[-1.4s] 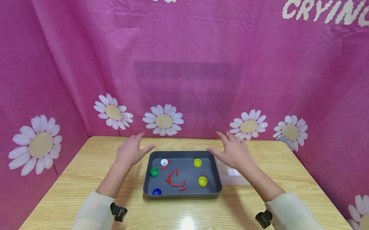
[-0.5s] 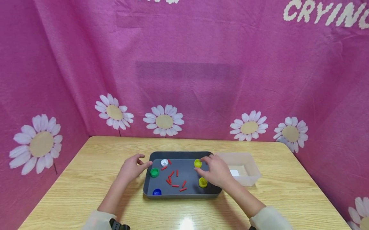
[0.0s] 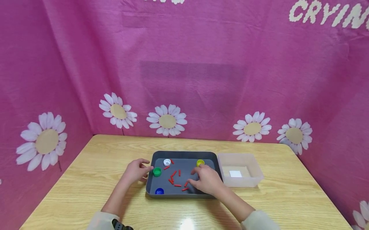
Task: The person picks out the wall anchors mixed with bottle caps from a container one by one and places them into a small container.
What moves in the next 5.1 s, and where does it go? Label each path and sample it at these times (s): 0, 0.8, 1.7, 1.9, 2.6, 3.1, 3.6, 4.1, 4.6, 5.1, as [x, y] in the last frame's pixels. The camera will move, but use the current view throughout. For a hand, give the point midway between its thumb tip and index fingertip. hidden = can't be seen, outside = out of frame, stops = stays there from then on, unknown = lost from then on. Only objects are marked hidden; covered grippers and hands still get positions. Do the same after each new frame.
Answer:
red wall anchor: [186, 184] [186, 183] [187, 179] [188, 176] [197, 166] [208, 162] [221, 158] [226, 158] [227, 160] [227, 161]
right hand: [192, 175] [188, 182] [189, 178] [190, 175] [199, 166] [210, 161] [222, 157] [226, 158] stops

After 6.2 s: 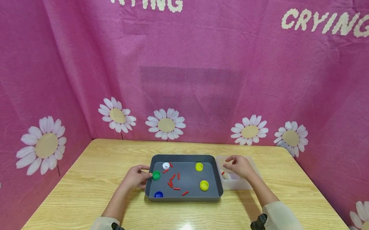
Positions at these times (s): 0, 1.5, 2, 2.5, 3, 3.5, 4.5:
right hand: [226, 162] [209, 165] [200, 172] [191, 183] [188, 189] stops

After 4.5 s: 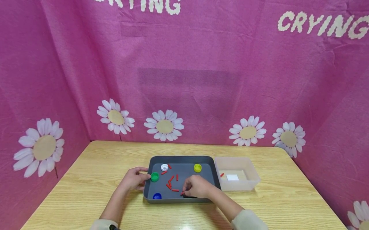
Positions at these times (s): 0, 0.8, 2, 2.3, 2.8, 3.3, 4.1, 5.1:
red wall anchor: [183, 193] [193, 179] [227, 166] [227, 167] [227, 168] [227, 169] [228, 174] [228, 174]
right hand: [187, 190] [196, 178] [227, 165] [228, 166] [228, 167] [228, 168] [230, 167] [217, 160]

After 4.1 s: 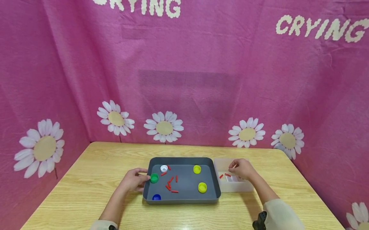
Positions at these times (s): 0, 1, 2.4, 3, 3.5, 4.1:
right hand: [230, 168] [217, 161] [187, 171] [182, 176] [180, 176] [178, 177]

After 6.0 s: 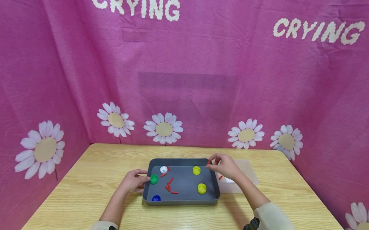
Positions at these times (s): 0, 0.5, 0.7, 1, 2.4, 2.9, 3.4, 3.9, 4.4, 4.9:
red wall anchor: [209, 163] [224, 166] [229, 167] [231, 168] [229, 180] stops
right hand: [209, 162] [225, 165] [229, 166] [230, 167] [225, 162] [205, 164] [186, 176] [178, 185] [175, 189] [177, 189]

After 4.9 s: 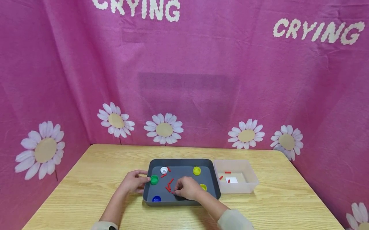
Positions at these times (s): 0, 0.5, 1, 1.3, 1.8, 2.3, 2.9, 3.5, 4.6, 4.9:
red wall anchor: [174, 192] [174, 190] [183, 180] [189, 176] [200, 172] [213, 168] [223, 169] [227, 171] stops
right hand: [178, 190] [178, 187] [186, 178] [191, 174] [201, 171] [214, 167] [224, 168] [228, 170] stops

